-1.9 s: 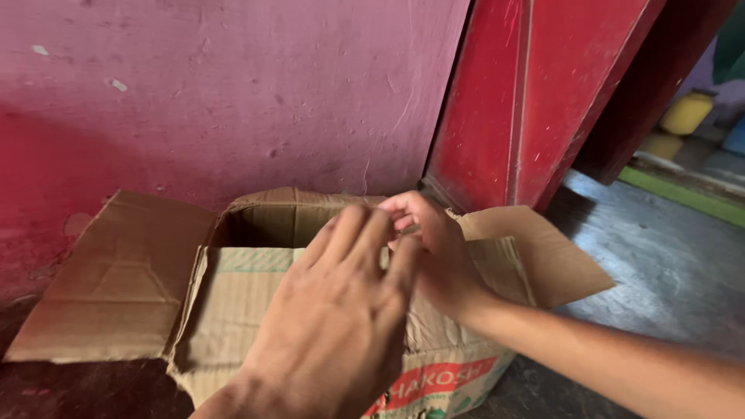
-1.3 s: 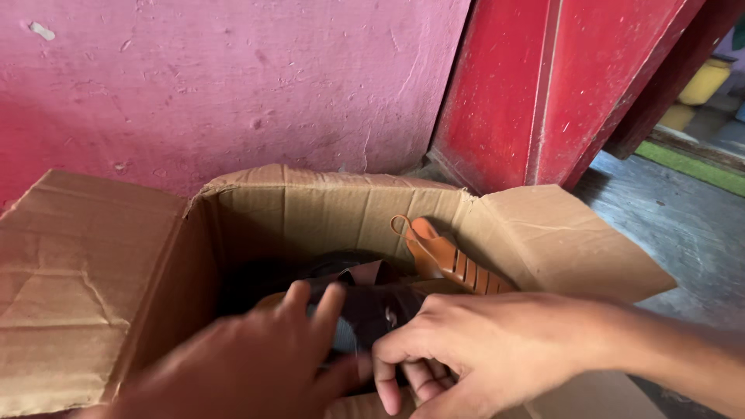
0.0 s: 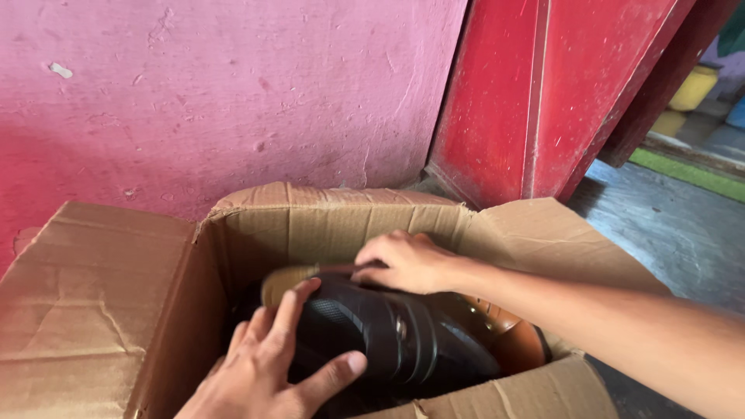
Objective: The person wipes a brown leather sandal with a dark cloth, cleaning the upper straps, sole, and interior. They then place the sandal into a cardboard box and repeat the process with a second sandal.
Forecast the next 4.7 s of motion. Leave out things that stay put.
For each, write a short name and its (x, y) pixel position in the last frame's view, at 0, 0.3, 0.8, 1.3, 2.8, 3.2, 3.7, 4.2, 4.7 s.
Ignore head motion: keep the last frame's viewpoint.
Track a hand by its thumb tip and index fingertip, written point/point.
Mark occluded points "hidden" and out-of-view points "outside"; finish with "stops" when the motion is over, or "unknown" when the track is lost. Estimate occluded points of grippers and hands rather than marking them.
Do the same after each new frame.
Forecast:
black leather shoe: (390, 338) (373, 342) (299, 396) hidden hidden hidden hidden hidden hidden
brown leather buckle sandal: (326, 276) (363, 239) (227, 153) outside outside outside outside outside outside
left hand: (349, 367)/(304, 281) (304, 322)/(297, 301) (175, 317)/(179, 246) unknown
right hand: (359, 279)/(363, 267) (404, 218)/(385, 204) (314, 114)/(246, 40) unknown

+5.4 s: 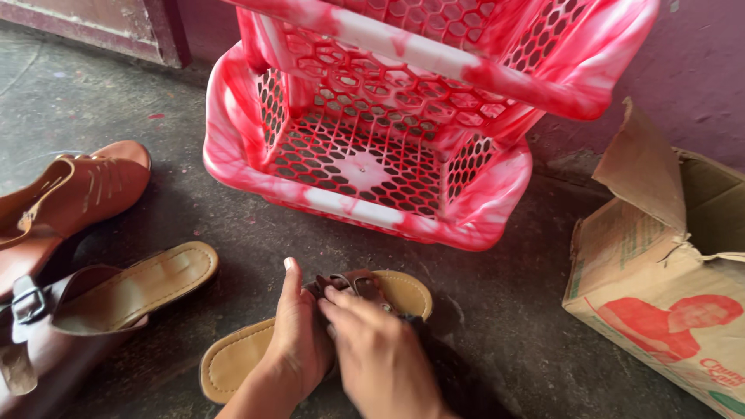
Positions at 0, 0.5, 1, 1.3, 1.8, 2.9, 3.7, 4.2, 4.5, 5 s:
brown leather buckle sandal: (317, 326) (319, 324) (324, 317) (329, 327) (323, 308) (337, 320) (343, 329) (353, 329) (352, 330) (318, 310)
dark cloth: (448, 367) (442, 379) (448, 375) (399, 356) (414, 380) (430, 389) (408, 377) (442, 396) (415, 381) (429, 392)
left hand: (286, 264)/(354, 279) (286, 252)/(342, 275) (341, 325)/(348, 312) (334, 314)/(335, 317) (310, 303)/(308, 305) (289, 288)/(324, 305) (322, 297)/(345, 307) (309, 290)/(346, 300) (377, 334)/(373, 314) (306, 302)/(303, 298)
right hand: (335, 329)/(325, 299) (356, 392)/(340, 366) (369, 337)/(352, 308) (412, 343)/(406, 311) (327, 381)/(318, 352) (359, 354)/(344, 322) (391, 348)/(388, 324) (381, 396)/(368, 357) (426, 336)/(434, 297) (341, 369)/(341, 318)

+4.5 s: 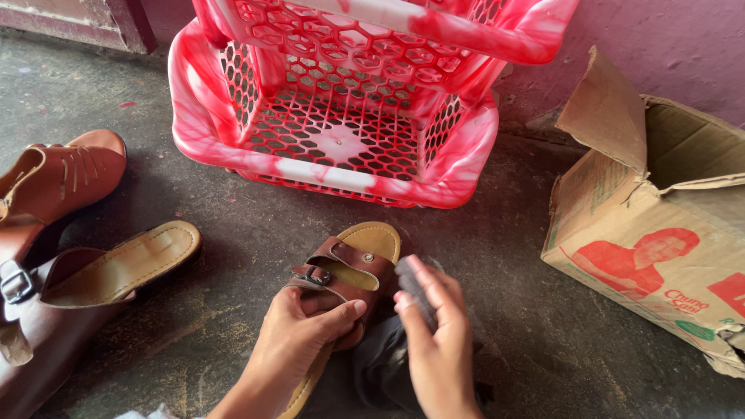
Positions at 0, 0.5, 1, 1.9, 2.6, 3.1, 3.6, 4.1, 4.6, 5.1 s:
brown leather buckle sandal: (332, 300) (301, 287) (297, 287) (300, 283) (327, 307) (336, 308) (333, 314) (328, 314) (336, 308) (350, 307)
dark cloth: (396, 343) (406, 350) (410, 343) (394, 342) (387, 338) (385, 353) (382, 357) (374, 391) (361, 361) (412, 359)
left hand: (355, 301)/(352, 285) (288, 279)/(286, 276) (283, 277)/(280, 275) (287, 272)/(290, 277) (345, 297)/(359, 289) (350, 309)/(360, 280) (348, 339)/(367, 316) (351, 343)/(362, 318) (342, 286)/(370, 295) (370, 334)/(375, 333)
right hand: (404, 300)/(410, 263) (321, 336)/(317, 288) (330, 295)/(316, 258) (304, 369)/(284, 337) (365, 245)/(345, 225) (401, 328)/(383, 307) (348, 270)/(322, 261) (334, 294)/(313, 288) (371, 354)/(348, 349) (415, 267)/(399, 239)

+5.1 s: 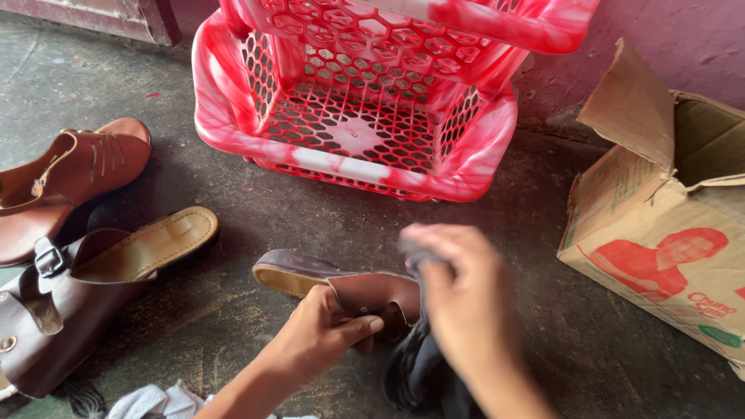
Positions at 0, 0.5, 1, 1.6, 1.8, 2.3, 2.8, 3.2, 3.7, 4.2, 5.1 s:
brown leather buckle sandal: (361, 297) (350, 288) (286, 274) (296, 277) (293, 280) (286, 277) (293, 271) (299, 277) (334, 274) (331, 271) (329, 286)
dark cloth: (421, 349) (414, 363) (430, 295) (438, 275) (291, 249) (340, 263) (320, 284) (282, 252) (289, 263) (362, 308) (405, 299)
left hand: (380, 324)/(385, 323) (361, 309)/(369, 299) (290, 229)/(313, 231) (328, 266)/(333, 238) (330, 279)/(338, 253) (334, 293)/(332, 240) (327, 306)/(337, 285) (320, 320)/(337, 291) (343, 314)/(339, 295) (324, 300)/(342, 288) (348, 236)/(358, 271)
right hand: (427, 258)/(412, 230) (432, 295)/(407, 277) (475, 238)/(475, 215) (400, 215)/(395, 187) (310, 263)/(292, 245) (354, 284)/(336, 253) (342, 309)/(316, 279) (297, 259)/(293, 255) (308, 290)/(307, 262) (404, 343)/(369, 302) (428, 311)/(414, 275)

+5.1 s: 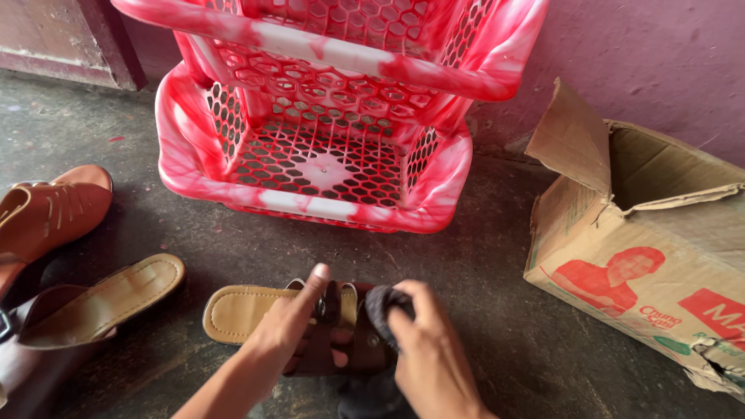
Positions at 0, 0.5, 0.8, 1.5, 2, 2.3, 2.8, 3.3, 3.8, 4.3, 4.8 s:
brown leather buckle sandal: (309, 324) (309, 316) (290, 312) (294, 320) (293, 334) (302, 334) (298, 333) (303, 338) (304, 338) (312, 316) (319, 328)
dark cloth: (384, 332) (380, 329) (398, 352) (373, 342) (407, 354) (433, 358) (395, 320) (398, 326) (392, 318) (449, 354) (485, 339)
left hand: (325, 272)/(338, 306) (324, 299)/(325, 300) (307, 285)/(313, 288) (316, 304)/(300, 298) (325, 317)/(305, 311) (334, 323)/(306, 314) (329, 317)/(304, 315) (328, 322)/(299, 316) (329, 315)/(306, 325) (307, 292)/(310, 292) (330, 306)/(331, 292)
right hand: (407, 343)/(391, 307) (396, 350)/(378, 318) (423, 373)/(409, 318) (397, 382)/(374, 321) (396, 313)/(365, 294) (425, 311)/(385, 300) (408, 332)/(385, 309) (414, 345)/(393, 320) (408, 341)/(401, 327) (442, 309)/(428, 310) (518, 228)/(503, 250)

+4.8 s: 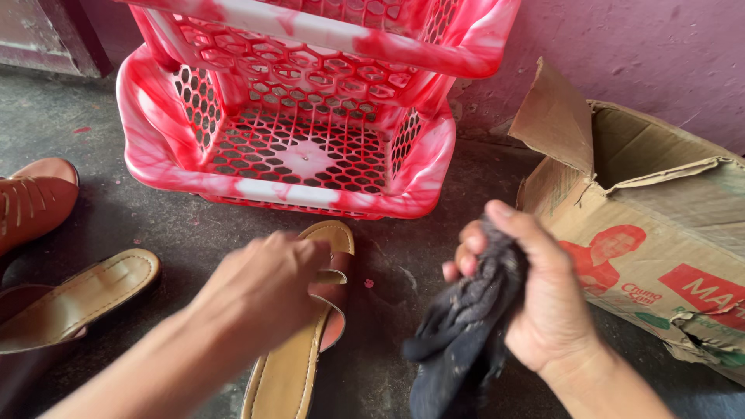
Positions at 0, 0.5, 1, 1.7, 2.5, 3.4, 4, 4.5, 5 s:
brown leather buckle sandal: (300, 320) (306, 313) (309, 303) (314, 316) (300, 326) (300, 319) (303, 310) (295, 314) (305, 314)
dark cloth: (466, 326) (405, 350) (393, 368) (389, 367) (362, 389) (378, 324) (353, 318) (397, 329) (386, 336)
left hand: (311, 298)/(312, 283) (316, 307)/(277, 272) (236, 360)/(260, 255) (215, 340)/(278, 251) (201, 337)/(269, 261) (203, 328)/(273, 244) (238, 293)/(271, 248) stops
right hand: (498, 212)/(483, 234) (383, 310)/(377, 288) (368, 335)/(346, 325) (354, 354)/(349, 344) (329, 349)/(337, 350) (379, 373)/(318, 359) (360, 355)/(339, 329) (332, 342)/(329, 335) (404, 389)/(360, 362)

